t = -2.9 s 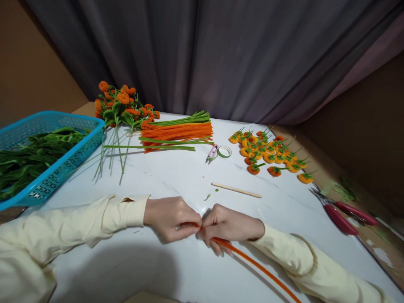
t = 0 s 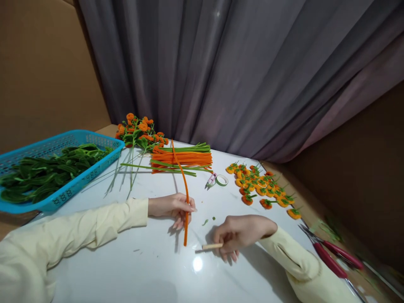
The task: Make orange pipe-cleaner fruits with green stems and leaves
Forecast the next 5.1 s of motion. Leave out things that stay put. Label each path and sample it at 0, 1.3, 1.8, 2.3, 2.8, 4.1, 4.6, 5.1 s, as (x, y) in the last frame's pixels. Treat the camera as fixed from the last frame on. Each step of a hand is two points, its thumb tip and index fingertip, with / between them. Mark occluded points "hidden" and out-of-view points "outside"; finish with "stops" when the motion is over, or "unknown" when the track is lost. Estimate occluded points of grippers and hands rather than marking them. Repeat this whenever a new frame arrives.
long orange pipe cleaner: (182, 173) (180, 179) (179, 180) (181, 176) (174, 178) (172, 172) stops
wooden stick: (216, 246) (210, 229) (210, 226) (209, 222) (210, 218) (217, 219) (218, 218) (213, 213)
left hand: (197, 210)/(191, 212) (200, 228)/(192, 225) (203, 219)/(193, 225) (202, 214)/(193, 217) (198, 218)/(192, 225) (201, 214)/(190, 219) (203, 212)/(194, 216) (201, 210)/(193, 214)
right hand: (221, 252)/(223, 254) (192, 233)/(191, 242) (193, 229)/(199, 236) (201, 221)/(204, 233) (192, 224)/(195, 213) (203, 219)/(199, 227) (204, 223)/(199, 230) (200, 215)/(196, 216)

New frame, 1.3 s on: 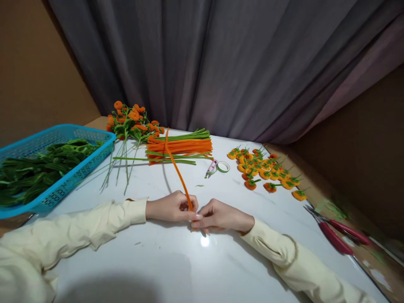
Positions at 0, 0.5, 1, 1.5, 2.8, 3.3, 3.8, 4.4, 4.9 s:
long orange pipe cleaner: (177, 169) (176, 170) (178, 166) (170, 169) (167, 163) (168, 162) (166, 161) (167, 160) (172, 166)
wooden stick: (211, 219) (211, 216) (211, 211) (211, 207) (218, 208) (219, 208) (214, 202) (214, 207) (215, 214)
left hand: (201, 218)/(193, 216) (203, 210)/(193, 215) (203, 204)/(193, 207) (198, 208)/(193, 215) (201, 204)/(190, 210) (203, 202)/(193, 206) (201, 200)/(193, 204) (202, 203)/(193, 209) (206, 213)/(192, 215)
right hand: (193, 225)/(193, 232) (194, 220)/(200, 225) (203, 210)/(206, 222) (192, 215)/(195, 203) (204, 208)/(200, 218) (205, 213)/(200, 221) (200, 205)/(196, 206) (202, 211)/(196, 213) (204, 221)/(196, 220)

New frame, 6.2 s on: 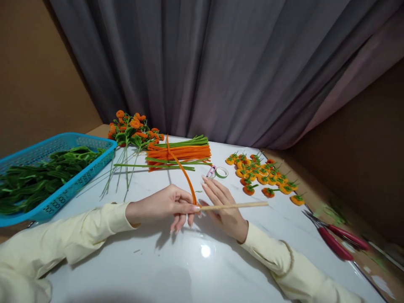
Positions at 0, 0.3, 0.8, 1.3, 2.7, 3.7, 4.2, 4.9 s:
long orange pipe cleaner: (181, 166) (183, 168) (185, 169) (189, 169) (252, 191) (249, 214) (246, 216) (258, 211)
wooden stick: (230, 206) (237, 228) (237, 234) (235, 223) (217, 204) (237, 259) (237, 241) (223, 198)
left hand: (204, 210)/(194, 222) (207, 227)/(193, 233) (192, 222)/(197, 221) (191, 220)/(198, 214) (197, 209)/(196, 214) (187, 224)/(198, 229) (185, 225)/(207, 214) (190, 207)/(199, 205)
right hand: (205, 203)/(200, 186) (202, 214)/(194, 207) (203, 213)/(196, 218) (204, 214)/(195, 221) (211, 223)/(203, 220) (203, 214)/(202, 229) (198, 210)/(198, 231) (210, 228)/(206, 238)

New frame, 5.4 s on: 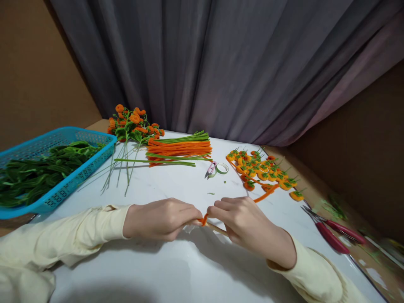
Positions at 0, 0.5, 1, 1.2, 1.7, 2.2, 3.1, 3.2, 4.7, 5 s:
long orange pipe cleaner: (268, 193) (246, 204) (236, 205) (237, 207) (265, 230) (269, 223) (261, 220) (255, 211) (243, 215) (245, 215)
wooden stick: (221, 231) (235, 233) (240, 211) (235, 190) (225, 214) (216, 219) (216, 214) (218, 215) (223, 201) (205, 200)
left hand: (195, 222)/(200, 225) (189, 222)/(210, 215) (191, 198)/(201, 200) (198, 190)/(197, 198) (193, 201)/(199, 210) (197, 205)/(196, 218) (203, 201)/(194, 219) (202, 203)/(192, 220) (193, 205)/(202, 203) (193, 193)/(186, 205)
right hand: (218, 216)/(211, 222) (200, 210)/(206, 231) (201, 201)/(194, 219) (197, 204)/(197, 220) (213, 233)/(207, 235) (224, 217)/(212, 215) (220, 212)/(219, 213) (214, 208)/(221, 214) (196, 206)/(194, 222) (193, 206)/(190, 220)

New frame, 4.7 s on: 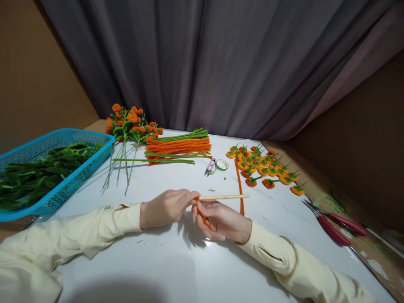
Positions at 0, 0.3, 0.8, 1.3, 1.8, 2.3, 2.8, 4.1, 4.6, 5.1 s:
long orange pipe cleaner: (242, 210) (245, 210) (251, 202) (242, 201) (241, 209) (240, 209) (240, 207) (237, 201) (235, 203) (231, 227)
wooden stick: (222, 197) (205, 197) (216, 227) (218, 200) (218, 199) (218, 199) (214, 191) (219, 212) (219, 218) (217, 199)
left hand: (192, 202)/(201, 200) (192, 191)/(187, 202) (196, 202)/(184, 211) (195, 190)/(185, 201) (197, 194)/(192, 203) (190, 198)/(197, 196) (190, 198)/(200, 192) (197, 199)/(190, 210) (189, 205)/(194, 208) (188, 199)/(198, 198)
right hand: (195, 203)/(193, 218) (192, 203)/(190, 217) (202, 204)/(210, 212) (199, 194)/(201, 206) (197, 191)/(200, 207) (196, 198)/(200, 209) (195, 194)/(199, 210) (195, 199)/(202, 212) (194, 204)/(201, 216) (195, 200)/(197, 217)

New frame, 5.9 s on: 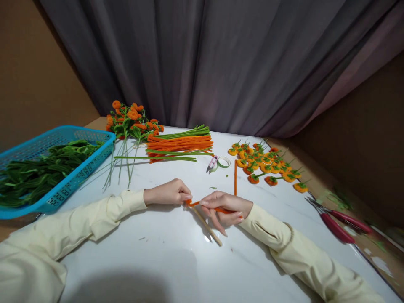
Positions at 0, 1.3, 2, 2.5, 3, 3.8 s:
wooden stick: (206, 226) (222, 196) (215, 189) (208, 214) (218, 218) (222, 204)
left hand: (194, 199)/(181, 206) (190, 195)/(205, 192) (190, 193)/(199, 193) (196, 191)/(193, 199) (199, 193)/(191, 199) (196, 187)/(202, 191)
right hand: (203, 202)/(210, 215) (196, 198)/(197, 211) (196, 198)/(196, 213) (201, 203)/(204, 216) (202, 199)/(208, 209) (199, 194)/(198, 203)

